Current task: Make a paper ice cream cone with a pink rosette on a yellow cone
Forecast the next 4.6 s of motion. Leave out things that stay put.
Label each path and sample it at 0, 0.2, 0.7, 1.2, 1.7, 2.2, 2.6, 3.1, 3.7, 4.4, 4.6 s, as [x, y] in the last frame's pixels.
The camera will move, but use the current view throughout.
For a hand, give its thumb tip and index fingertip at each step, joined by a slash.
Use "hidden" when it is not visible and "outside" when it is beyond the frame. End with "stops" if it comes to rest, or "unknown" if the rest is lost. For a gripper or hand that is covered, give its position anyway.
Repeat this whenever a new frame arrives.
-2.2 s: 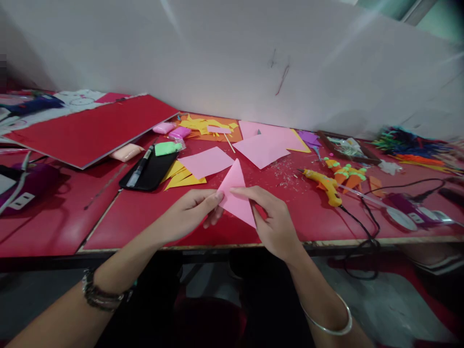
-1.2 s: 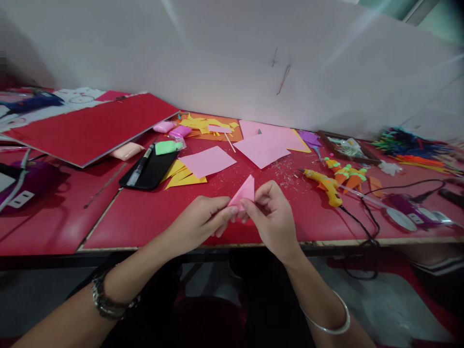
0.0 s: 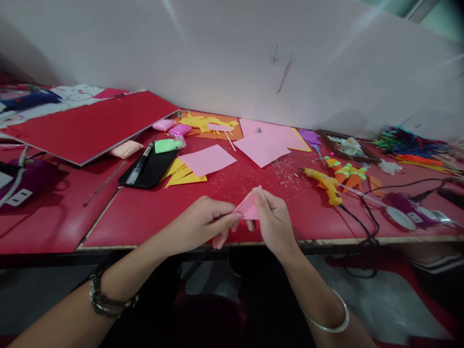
small folded pink paper triangle: [249, 205] [246, 195] [243, 189] [238, 187] [238, 189] [238, 187] [239, 182] [224, 169] stops
pink paper sheet: [207, 160] [207, 160] [207, 160] [207, 160] [207, 160] [207, 160] [207, 160] [208, 159] [241, 183] [288, 192] [268, 197]
left hand: [241, 216]/[233, 235] [237, 208]/[233, 227] [233, 200]/[228, 218] [230, 202]/[223, 225] [234, 207]/[226, 228] [233, 202]/[229, 227] [220, 187]/[223, 207] [204, 189]/[208, 180] [232, 205]/[240, 202] [238, 216]/[250, 207] [238, 216]/[249, 210]
right hand: [254, 191]/[253, 219] [248, 192]/[246, 213] [243, 200]/[240, 213] [244, 200]/[238, 211] [243, 201]/[236, 218] [245, 197]/[239, 208] [244, 191]/[239, 203] [248, 184]/[250, 169] [250, 197]/[241, 177] [315, 202]/[303, 198] [292, 201]/[281, 197]

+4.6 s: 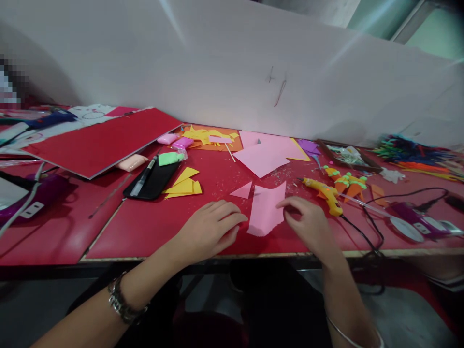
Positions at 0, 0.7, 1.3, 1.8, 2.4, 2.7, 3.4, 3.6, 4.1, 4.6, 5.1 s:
pink paper sheet: [266, 209] [250, 191] [231, 165] [261, 211] [270, 208] [257, 205] [256, 218] [256, 217] [260, 220] [251, 216] [246, 214]
left hand: [236, 227]/[247, 222] [232, 225]/[238, 225] [230, 223]/[236, 225] [238, 227]/[243, 206] [247, 250]/[254, 213] [234, 204]/[229, 218] [234, 201]/[227, 215] [237, 216]/[236, 204] [243, 236]/[249, 211] [240, 240]/[242, 204] [246, 234]/[241, 202]
right hand: [290, 212]/[279, 208] [272, 201]/[264, 195] [248, 171]/[248, 169] [282, 225]/[277, 227] [292, 209]/[287, 208] [289, 201]/[287, 177] [281, 227]/[265, 218] [280, 230]/[264, 228] [279, 241]/[261, 238] [260, 217]/[257, 222] [244, 210]/[248, 211]

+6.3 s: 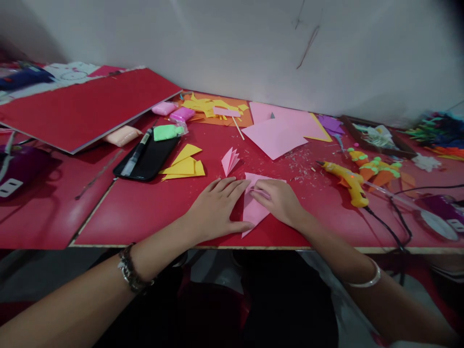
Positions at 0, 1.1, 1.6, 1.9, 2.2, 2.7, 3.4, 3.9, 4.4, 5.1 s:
pink paper sheet: [256, 203] [257, 202] [257, 203] [257, 202] [257, 204] [257, 203] [261, 201] [262, 199] [265, 196] [263, 219]
left hand: [253, 225]/[249, 184] [249, 235]/[249, 199] [248, 239]/[260, 218] [249, 241]/[256, 230] [253, 223]/[250, 213] [249, 235]/[254, 203] [247, 239]/[256, 202] [246, 239]/[255, 202] [260, 250]/[269, 210] [244, 244]/[257, 240]
right hand: [251, 193]/[255, 196] [255, 190]/[259, 198] [255, 190]/[259, 198] [255, 190]/[260, 198] [255, 191]/[262, 199] [258, 191]/[257, 189] [280, 230]/[263, 221] [304, 206]/[289, 195] [276, 237]/[271, 211] [273, 251]/[264, 229]

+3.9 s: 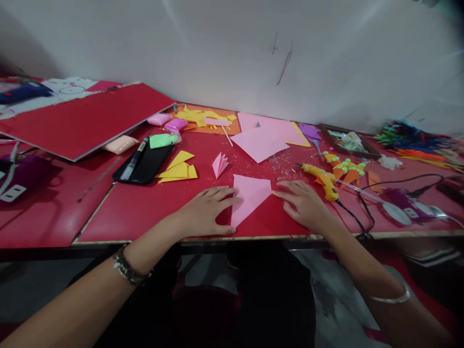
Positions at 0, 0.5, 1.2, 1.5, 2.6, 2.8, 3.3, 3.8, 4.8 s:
pink paper sheet: [248, 197] [250, 194] [248, 213] [240, 214] [237, 207] stops
left hand: [234, 231]/[242, 200] [246, 239]/[253, 204] [232, 234]/[243, 231] [225, 228]/[234, 221] [223, 216]/[209, 221] [222, 214]/[210, 217] [232, 252]/[240, 224] [207, 250]/[224, 224] [197, 253]/[216, 225]
right hand: [284, 202]/[272, 193] [260, 228]/[255, 207] [257, 239]/[249, 222] [254, 232]/[243, 222] [244, 214]/[247, 213] [244, 213]/[254, 217] [243, 213]/[251, 216] [245, 212]/[250, 215] [271, 230]/[248, 219]

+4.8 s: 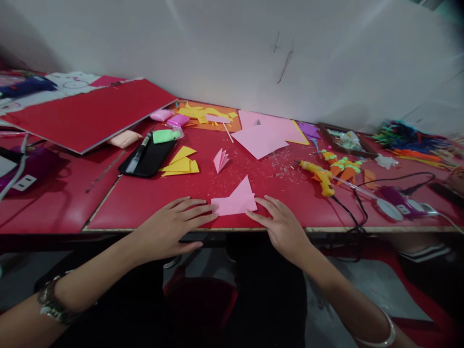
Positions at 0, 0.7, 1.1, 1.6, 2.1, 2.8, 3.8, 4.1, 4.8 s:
pink paper sheet: [238, 200] [236, 203] [236, 202] [256, 204] [260, 202] [257, 204] [256, 209] [256, 208] [246, 205]
pink paper strip: hidden hidden hidden hidden hidden hidden [268, 204] [277, 209] [249, 176]
left hand: [199, 241]/[218, 216] [203, 222]/[216, 218] [210, 204]/[220, 203] [242, 200]/[248, 197] [247, 203]/[247, 191] [250, 204]/[249, 187] [250, 205]/[250, 187] [250, 205]/[250, 186] [241, 184]/[241, 189]
right hand: [270, 222]/[247, 211] [248, 214]/[239, 194] [246, 215]/[237, 189] [265, 193]/[255, 197] [268, 186]/[259, 190] [265, 195]/[257, 196] [276, 203]/[268, 202] [285, 206]/[277, 205] [256, 175]/[254, 170]

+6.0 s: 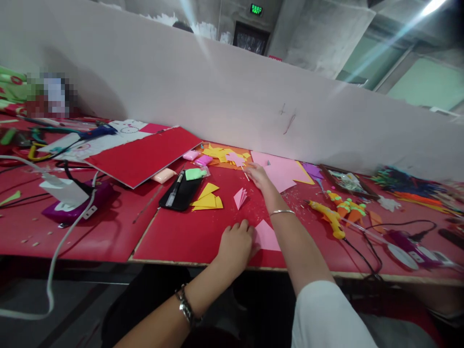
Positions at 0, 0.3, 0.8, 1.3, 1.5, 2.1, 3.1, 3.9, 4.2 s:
pink paper sheet: [266, 237] [267, 232] [264, 233] [267, 251] [267, 246] [263, 238] stops
left hand: [256, 245]/[251, 234] [255, 244]/[259, 232] [270, 272]/[268, 245] [257, 268]/[267, 257] [255, 261]/[260, 254] [252, 242]/[242, 249] [247, 245]/[245, 238] [239, 249]/[253, 234] [239, 250]/[253, 233]

